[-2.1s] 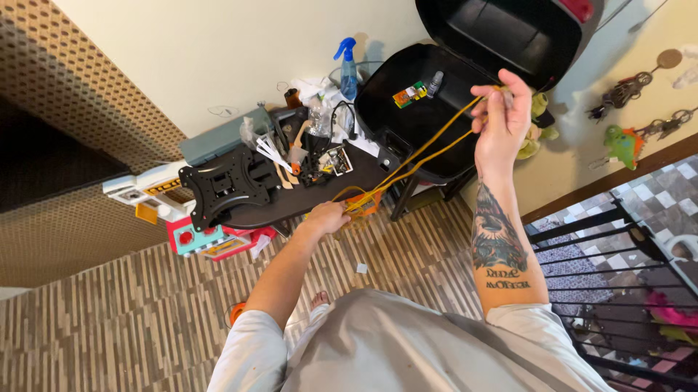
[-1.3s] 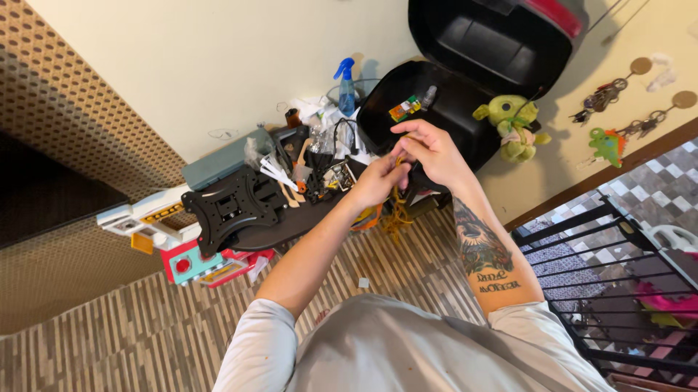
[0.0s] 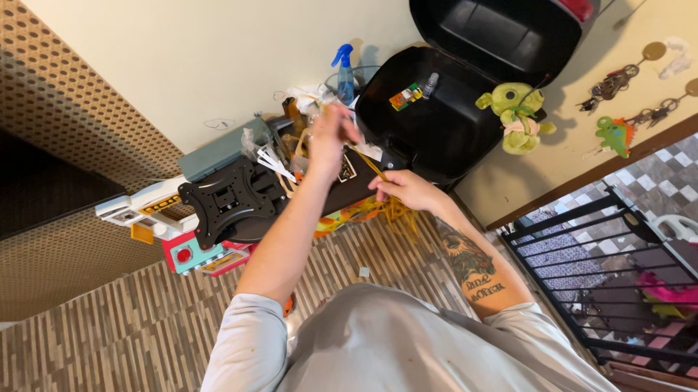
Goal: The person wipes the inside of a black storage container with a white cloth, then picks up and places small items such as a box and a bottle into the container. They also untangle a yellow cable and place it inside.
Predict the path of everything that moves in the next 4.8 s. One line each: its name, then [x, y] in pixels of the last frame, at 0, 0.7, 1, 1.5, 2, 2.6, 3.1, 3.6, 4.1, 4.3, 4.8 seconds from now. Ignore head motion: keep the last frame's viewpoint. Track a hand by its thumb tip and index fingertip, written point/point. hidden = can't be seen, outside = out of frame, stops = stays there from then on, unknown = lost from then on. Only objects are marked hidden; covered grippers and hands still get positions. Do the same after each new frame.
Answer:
yellow cable: [393, 201] [415, 197] [426, 202] [407, 168] [399, 189] [413, 183] [411, 170] [413, 172] [394, 167] [394, 166] [398, 147]
left hand: [331, 107]/[347, 115] [402, 169]/[391, 176] [406, 183]/[404, 168] [306, 106]/[317, 119] [369, 121]/[371, 132] [387, 162]/[388, 148] [364, 158]/[368, 164] [404, 179]/[405, 158] [392, 159]/[389, 163] [387, 157]/[388, 159] [334, 142]/[338, 144]
right hand: [378, 185]/[371, 189] [415, 162]/[414, 176] [411, 178]/[412, 177] [432, 182]/[431, 191] [410, 184]/[403, 150] [435, 130]/[425, 150] [451, 125]/[439, 141] [450, 116]/[433, 129] [398, 165]/[403, 154] [398, 167]/[403, 163] [449, 138]/[443, 143]

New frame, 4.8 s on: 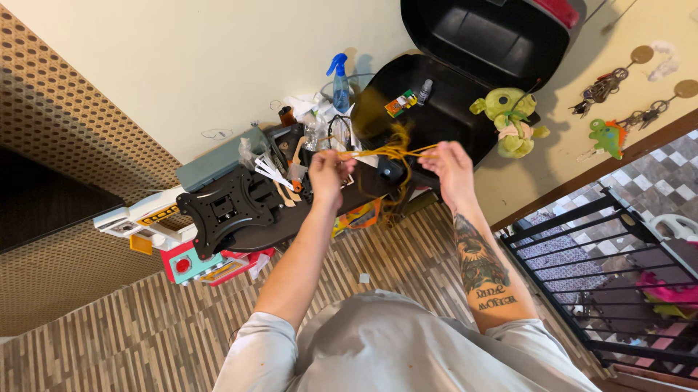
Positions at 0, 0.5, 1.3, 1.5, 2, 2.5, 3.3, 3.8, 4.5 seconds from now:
yellow cable: [393, 154] [438, 166] [419, 164] [432, 167] [407, 173] [405, 161] [408, 165] [419, 148] [450, 130]
left hand: [329, 150]/[334, 152] [330, 155]/[332, 163] [395, 174]/[399, 180] [371, 171]/[373, 177] [406, 168]/[406, 165] [394, 160]/[395, 156] [404, 171]/[399, 166] [399, 149]/[399, 146] [432, 145]/[433, 131]
right hand: [443, 144]/[437, 149] [502, 133]/[490, 146] [450, 128]/[441, 136] [466, 129]/[456, 138] [448, 128]/[423, 140] [413, 167]/[409, 150] [405, 179]/[413, 169] [427, 171]/[428, 153] [447, 141]/[457, 132]

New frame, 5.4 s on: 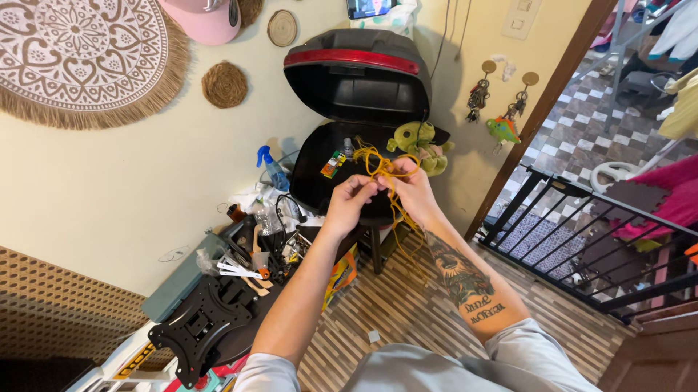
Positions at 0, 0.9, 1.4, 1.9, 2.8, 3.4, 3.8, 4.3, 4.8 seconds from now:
yellow cable: [383, 170] [369, 177] [369, 172] [379, 175] [334, 246] [305, 221] [311, 233] [316, 235] [325, 238]
left hand: [374, 186]/[376, 186] [349, 174]/[358, 171] [345, 174]/[347, 162] [321, 177]/[322, 171] [329, 242]/[328, 237] [284, 229]/[285, 231] [293, 225]/[298, 224] [296, 231]/[301, 229] [312, 238]/[310, 236]
right hand: [381, 177]/[387, 173] [409, 170]/[398, 178] [371, 184]/[372, 173] [402, 176]/[403, 168] [350, 235]/[335, 224] [353, 176]/[350, 168] [332, 222]/[322, 221] [329, 233]/[333, 231] [334, 221]/[332, 218]

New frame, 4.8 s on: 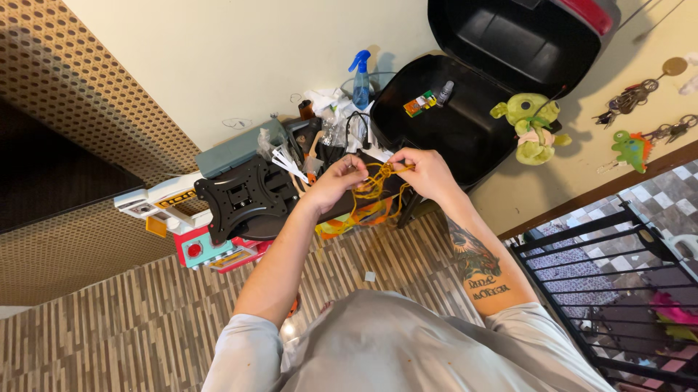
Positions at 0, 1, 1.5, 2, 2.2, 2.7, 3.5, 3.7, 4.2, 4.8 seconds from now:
left hand: [365, 172]/[364, 169] [358, 157]/[362, 144] [379, 171]/[377, 165] [368, 170]/[374, 156] [359, 158]/[360, 155] [364, 166]/[377, 146] [323, 142]/[312, 130] [350, 157]/[339, 134] [378, 172]/[375, 163] [369, 157]/[362, 161]
right hand: [396, 167]/[395, 163] [400, 163]/[400, 157] [388, 185]/[391, 169] [387, 166]/[391, 168] [388, 171]/[392, 170] [391, 176]/[395, 173] [397, 173]/[402, 172] [391, 173]/[396, 173] [394, 166]/[397, 169] [399, 154]/[402, 145]

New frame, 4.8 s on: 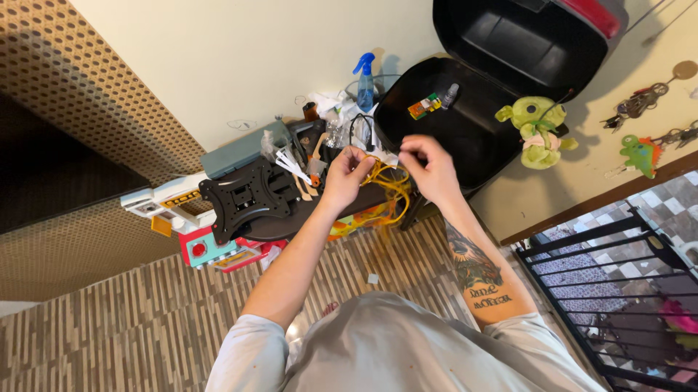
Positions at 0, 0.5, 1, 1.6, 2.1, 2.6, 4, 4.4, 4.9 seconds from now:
yellow cable: [388, 183] [388, 185] [378, 172] [393, 185] [399, 188] [421, 180] [397, 180] [388, 181] [364, 185]
left hand: [371, 159]/[365, 162] [379, 170]/[379, 164] [352, 171]/[353, 160] [357, 162]/[366, 156] [387, 176]/[387, 166] [345, 188]/[349, 185] [337, 149]/[341, 149] [346, 163]/[337, 134] [338, 172]/[330, 147]
right hand: [402, 155]/[405, 147] [391, 171]/[388, 160] [400, 167]/[398, 156] [400, 171]/[397, 162] [400, 169]/[402, 163] [432, 160]/[427, 148] [406, 175]/[410, 169] [398, 171]/[401, 166] [371, 176]/[372, 169]

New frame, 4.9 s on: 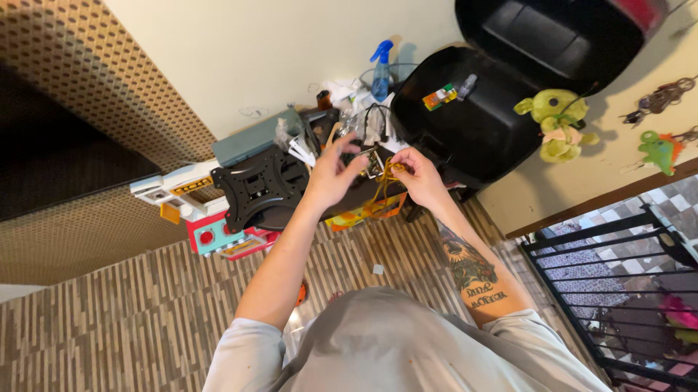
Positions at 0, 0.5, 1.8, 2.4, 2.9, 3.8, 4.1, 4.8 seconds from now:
yellow cable: [385, 179] [361, 184] [430, 169] [423, 173] [415, 144] [410, 160] [410, 156] [400, 152]
left hand: [362, 164]/[354, 139] [355, 179]/[351, 174] [415, 165]/[415, 164] [421, 155]/[418, 150] [384, 145]/[385, 142] [401, 130]/[407, 130] [401, 128]/[406, 128] [372, 152]/[365, 145]
right hand: [392, 169]/[393, 163] [364, 180]/[367, 172] [432, 162]/[423, 148] [434, 167]/[431, 166] [501, 121]/[501, 112] [437, 148]/[432, 126] [419, 165]/[404, 152] [455, 155]/[446, 148]

